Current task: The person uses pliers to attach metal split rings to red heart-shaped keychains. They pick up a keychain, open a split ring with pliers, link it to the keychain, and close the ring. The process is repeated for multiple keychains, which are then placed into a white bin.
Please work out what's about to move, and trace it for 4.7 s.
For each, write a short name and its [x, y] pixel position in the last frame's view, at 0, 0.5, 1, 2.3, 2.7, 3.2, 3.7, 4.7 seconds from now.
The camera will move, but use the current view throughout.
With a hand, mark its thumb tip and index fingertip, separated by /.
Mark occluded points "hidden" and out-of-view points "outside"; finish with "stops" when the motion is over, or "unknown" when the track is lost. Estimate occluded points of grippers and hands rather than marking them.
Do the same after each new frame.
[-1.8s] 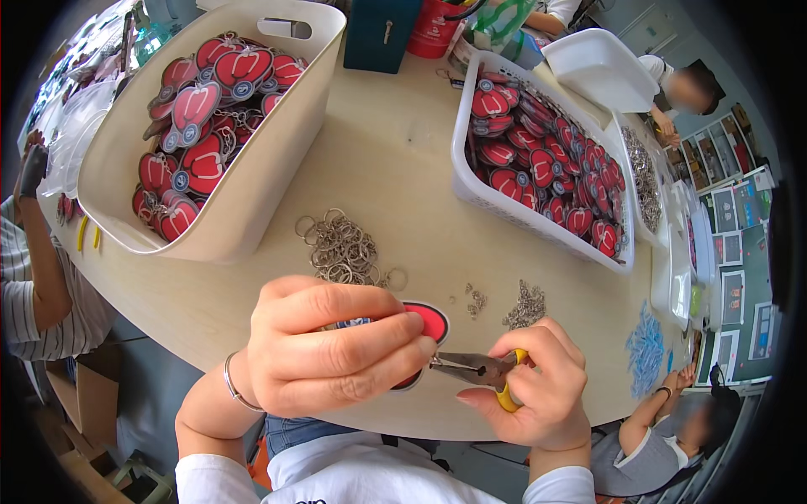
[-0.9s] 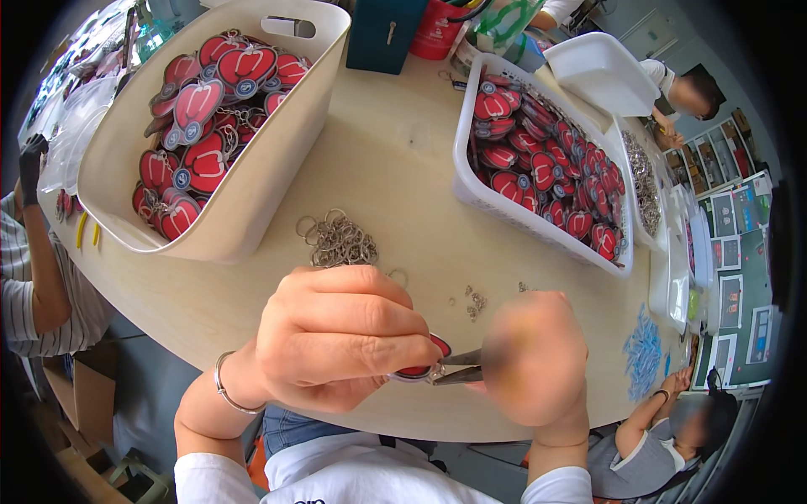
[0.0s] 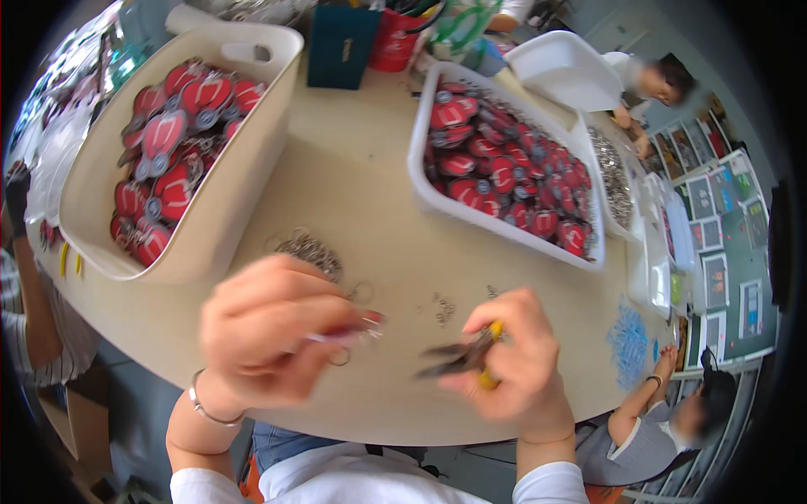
yellow-handled pliers: [472, 357] [566, 205] [562, 223] [459, 267] [449, 268] [448, 271] [459, 316] [338, 357]
red heart-shaped charm: [343, 330] [142, 76] [163, 97] stops
red heart-shaped charm: hidden [540, 221] [510, 242] [395, 303] [394, 315] [395, 323] [397, 331] [266, 229]
small metal jump ring: hidden hidden hidden [428, 304] [419, 313] [421, 319] [414, 320] [284, 205]
left hand: [341, 329]/[351, 314] [141, 80]/[148, 65] [409, 285]/[408, 200] [401, 314]/[400, 306] [398, 328]/[405, 313] [399, 332]/[407, 320] [391, 330]/[404, 315] [286, 223]/[278, 209]
right hand: [450, 364]/[488, 366] [537, 223]/[554, 221] [518, 249]/[530, 249] [429, 309]/[438, 306] [423, 316]/[429, 312] [422, 317]/[431, 314] [423, 322]/[437, 314] [348, 378]/[364, 371]

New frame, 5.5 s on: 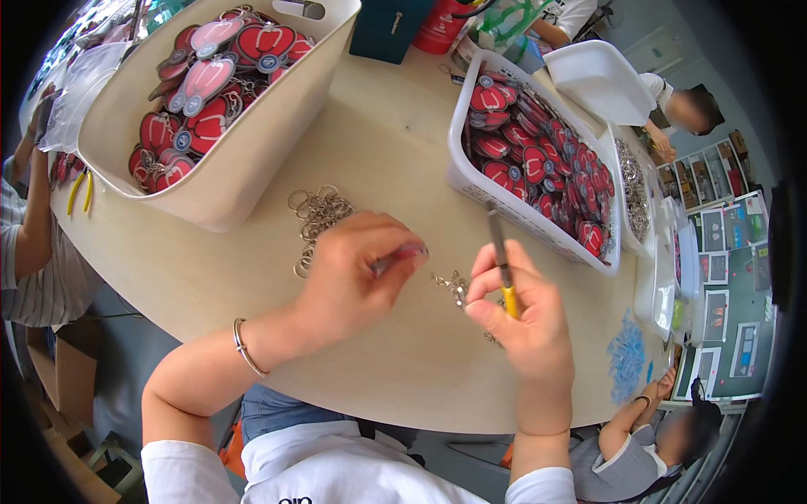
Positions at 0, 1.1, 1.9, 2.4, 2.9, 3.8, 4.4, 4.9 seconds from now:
yellow-handled pliers: [503, 262] [540, 259] [494, 318] [480, 332] [478, 342] [479, 342] [601, 206] [627, 229]
red heart-shaped charm: [398, 257] [429, 304] [409, 308] [400, 313] [400, 318] [400, 313] [260, 128] [233, 76]
metal split ring with chain: [463, 296] [489, 302] [431, 305] hidden hidden hidden [344, 156] hidden
small metal jump ring: hidden [461, 298] [438, 312] [421, 322] [420, 333] [417, 328] hidden hidden
left hand: [415, 260]/[414, 251] [440, 310]/[449, 295] [382, 303]/[426, 286] [373, 314]/[421, 296] [370, 322]/[419, 302] [373, 314]/[418, 304] [272, 127]/[291, 94] outside
right hand: [458, 311]/[468, 301] [497, 324]/[501, 311] [459, 355]/[501, 338] [452, 349]/[501, 349] [452, 354]/[505, 359] [455, 352]/[499, 358] [563, 235]/[581, 226] [597, 240]/[609, 241]

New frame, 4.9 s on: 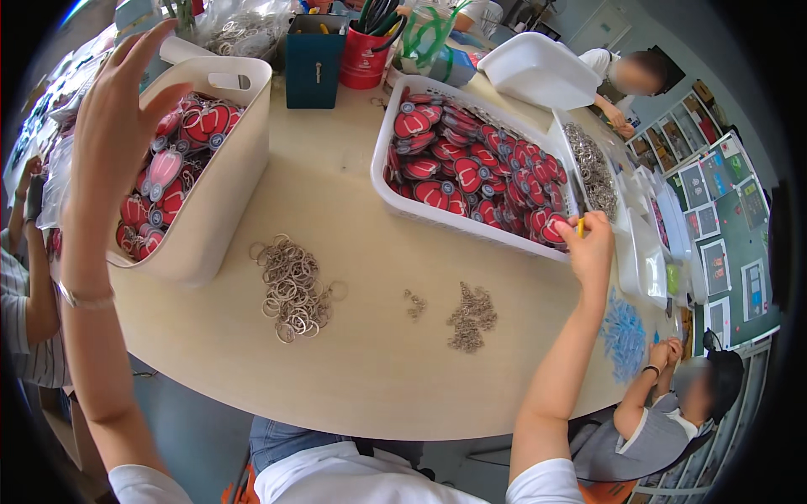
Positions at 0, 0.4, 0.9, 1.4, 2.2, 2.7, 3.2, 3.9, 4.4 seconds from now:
yellow-handled pliers: [580, 210] [454, 245] [418, 260] [408, 262] [400, 281] [410, 270] [410, 277] [412, 274] [358, 260]
red heart-shaped charm: [174, 164] [162, 139] stops
red heart-shaped charm: [555, 228] [399, 275] [297, 236] [298, 237] [370, 317] [365, 314] [373, 314] [308, 262] [287, 249]
small metal jump ring: hidden hidden hidden hidden [385, 313] [384, 310] [382, 312] [318, 250] [300, 233]
left hand: [169, 88]/[171, 48] [402, 275]/[404, 260] [303, 226]/[308, 224] [313, 234]/[308, 227] [383, 322]/[376, 316] [378, 321]/[374, 313] [365, 321]/[367, 308] [311, 272]/[311, 258] [291, 248]/[289, 238]
right hand: [551, 229]/[565, 226] [418, 282]/[421, 277] [415, 294]/[423, 283] [410, 290]/[418, 284] [393, 316]/[404, 308] [387, 312]/[396, 302] [385, 310]/[398, 305] [369, 307]/[374, 294] [343, 301]/[352, 282]

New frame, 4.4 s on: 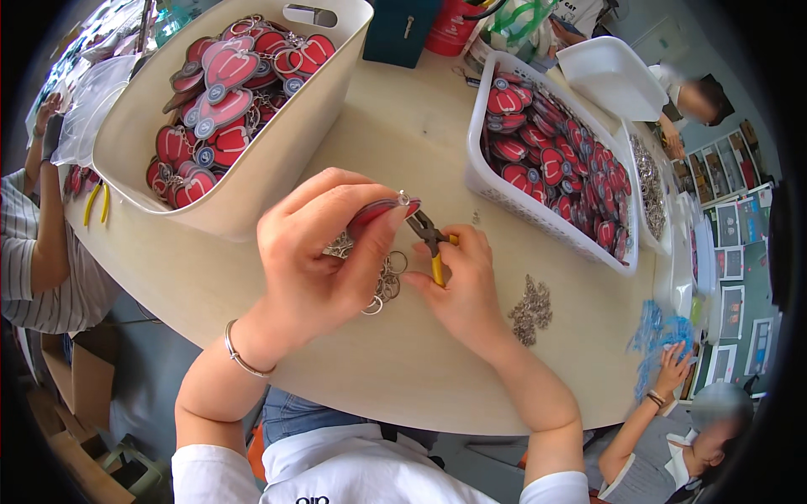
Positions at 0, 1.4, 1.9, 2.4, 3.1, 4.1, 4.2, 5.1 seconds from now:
yellow-handled pliers: [431, 236] [543, 240] [557, 236] [567, 267] [512, 321] stops
red heart-shaped charm: [382, 213] [449, 300] [453, 302] [451, 290] [429, 290] [423, 285] [422, 283] [421, 278]
metal split ring with chain: [396, 262] [494, 289] [505, 285] [461, 291] hidden hidden hidden hidden
small metal jump ring: [402, 197] [467, 294] [468, 296] [458, 301] [440, 309] [437, 306] [436, 303] [436, 291]
left hand: [386, 212]/[388, 200] [448, 305]/[453, 296] [450, 305]/[455, 295] [427, 293]/[449, 279] [389, 304]/[431, 284] [406, 282]/[408, 294] [395, 291]/[413, 286] [386, 293]/[423, 274]
right hand: [407, 277]/[421, 258] [490, 287]/[509, 279] [502, 285]/[518, 276] [506, 329]/[536, 300] [484, 351]/[530, 339] [488, 344]/[523, 338] [486, 341]/[523, 335] [494, 335]/[527, 336]

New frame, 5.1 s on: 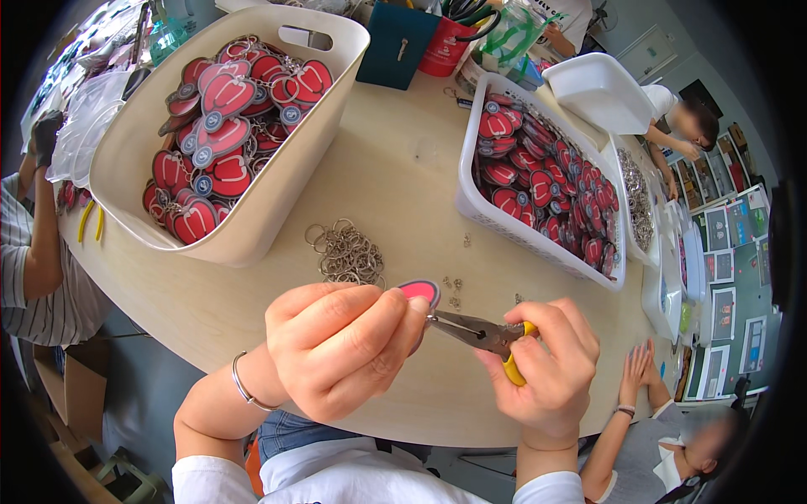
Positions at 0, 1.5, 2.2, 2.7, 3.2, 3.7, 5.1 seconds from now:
yellow-handled pliers: [499, 338] [496, 343] [607, 239] [612, 237] [501, 241] [464, 251] [502, 279]
red heart-shaped charm: [415, 304] [400, 306] [219, 50] [227, 73] stops
red heart-shaped charm: hidden [592, 251] [592, 251] [597, 254] [469, 280] [390, 208] [366, 180]
left hand: [383, 320]/[419, 305] [388, 319]/[416, 313] [225, 34]/[214, 23] [431, 259]/[420, 263] [456, 287]/[460, 266] [384, 202]/[396, 210] [359, 182]/[364, 167]
right hand: [485, 355]/[516, 356] [484, 363]/[516, 360] [580, 251]/[599, 251] [587, 250]/[605, 247] [478, 271]/[485, 264] [463, 284]/[470, 277] [512, 311]/[508, 305]

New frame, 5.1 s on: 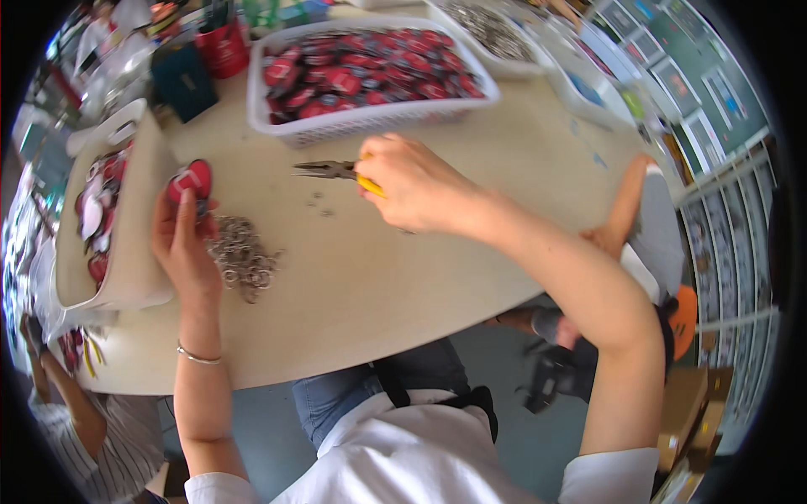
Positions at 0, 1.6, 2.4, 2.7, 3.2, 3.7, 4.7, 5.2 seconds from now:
yellow-handled pliers: [345, 170] [319, 174] [330, 164] [326, 165] [323, 171] [322, 176] [325, 170] [316, 183]
red heart-shaped charm: [190, 184] [283, 229] [290, 214] [290, 219] [285, 225] [283, 229] [277, 215] [265, 217]
small metal jump ring: hidden [312, 215] [320, 206] [317, 210] [312, 216] [314, 222] [300, 215] [295, 224]
left hand: [185, 189]/[188, 178] [307, 229]/[308, 224] [302, 222]/[295, 199] [306, 229]/[298, 208] [308, 231]/[294, 222] [308, 234]/[294, 230] [294, 233]/[283, 214] [281, 243]/[277, 226]
right hand: [376, 188]/[372, 186] [311, 212]/[319, 214] [319, 201]/[326, 207] [316, 205]/[322, 211] [314, 212]/[322, 215] [314, 215]/[321, 213] [306, 219]/[313, 213] [306, 227]/[308, 214]

